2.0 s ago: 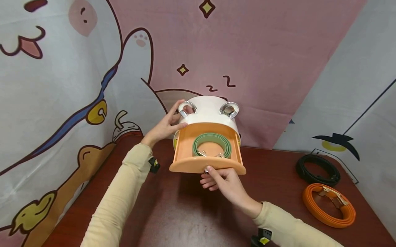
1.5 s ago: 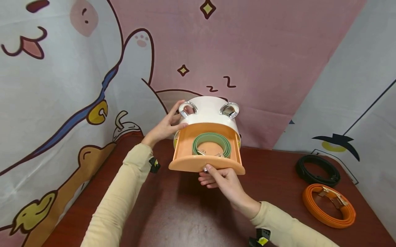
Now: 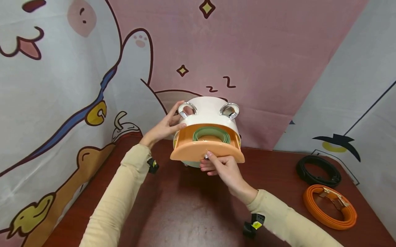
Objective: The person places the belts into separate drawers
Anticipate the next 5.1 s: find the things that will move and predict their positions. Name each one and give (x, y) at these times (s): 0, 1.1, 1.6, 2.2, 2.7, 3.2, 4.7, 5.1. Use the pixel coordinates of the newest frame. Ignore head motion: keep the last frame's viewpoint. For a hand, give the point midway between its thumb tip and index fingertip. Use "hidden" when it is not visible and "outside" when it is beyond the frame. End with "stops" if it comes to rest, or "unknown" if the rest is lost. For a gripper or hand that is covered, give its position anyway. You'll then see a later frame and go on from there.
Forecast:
peach drawer: (207, 146) (208, 141) (207, 137) (207, 134) stops
right hand: (208, 157) (209, 148) (209, 143) (209, 140) (209, 137) (209, 137) (214, 154) (209, 154)

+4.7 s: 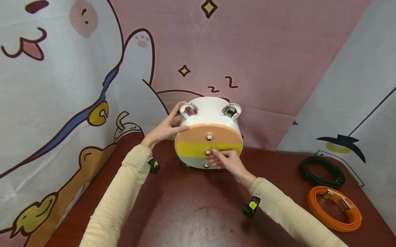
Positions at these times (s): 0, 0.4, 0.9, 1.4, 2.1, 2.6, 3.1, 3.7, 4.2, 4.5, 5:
yellow drawer: (205, 150) (205, 150) (206, 148) (207, 148) (208, 151) (209, 152) (210, 155) (210, 156) (210, 158) (211, 160) (211, 163)
right hand: (215, 154) (211, 155) (208, 153) (208, 153) (208, 157) (209, 160) (209, 164) (209, 168) (210, 172) (211, 175) (211, 180)

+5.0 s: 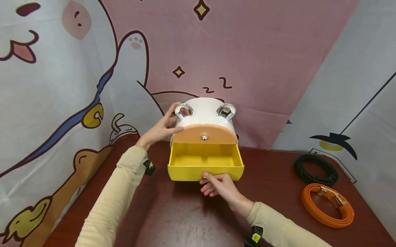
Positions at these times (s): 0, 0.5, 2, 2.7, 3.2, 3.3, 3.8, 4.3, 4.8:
right hand: (206, 180) (206, 182) (203, 190) (211, 201) (231, 205) (234, 204) (247, 197) (264, 193) (283, 189)

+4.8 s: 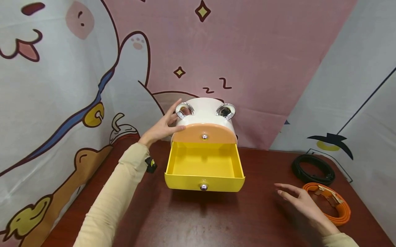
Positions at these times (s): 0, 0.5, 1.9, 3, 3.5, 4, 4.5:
coiled orange belt: (327, 203) (327, 203) (327, 203) hidden (325, 205) (317, 202) (305, 197)
right hand: (281, 188) (294, 191) (339, 184) unknown

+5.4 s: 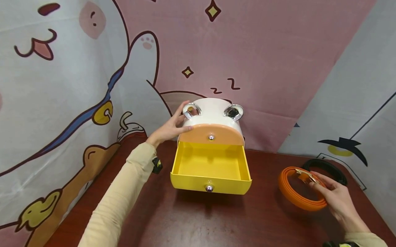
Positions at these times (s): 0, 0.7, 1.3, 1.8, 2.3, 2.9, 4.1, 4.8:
coiled orange belt: (303, 189) (298, 177) (291, 169) (288, 167) (281, 163) (272, 160) (254, 160) (245, 159)
right hand: (314, 176) (309, 164) (302, 155) (299, 152) (292, 149) (284, 147) (265, 145) (256, 144)

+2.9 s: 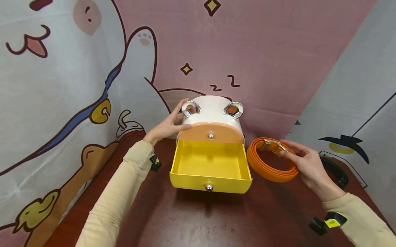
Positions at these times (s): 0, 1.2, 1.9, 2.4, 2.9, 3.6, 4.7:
coiled orange belt: (273, 159) (255, 159) (245, 158) (237, 157) (228, 159) (219, 159) (209, 163)
right hand: (285, 145) (266, 143) (257, 143) (247, 143) (239, 144) (230, 147) (220, 151)

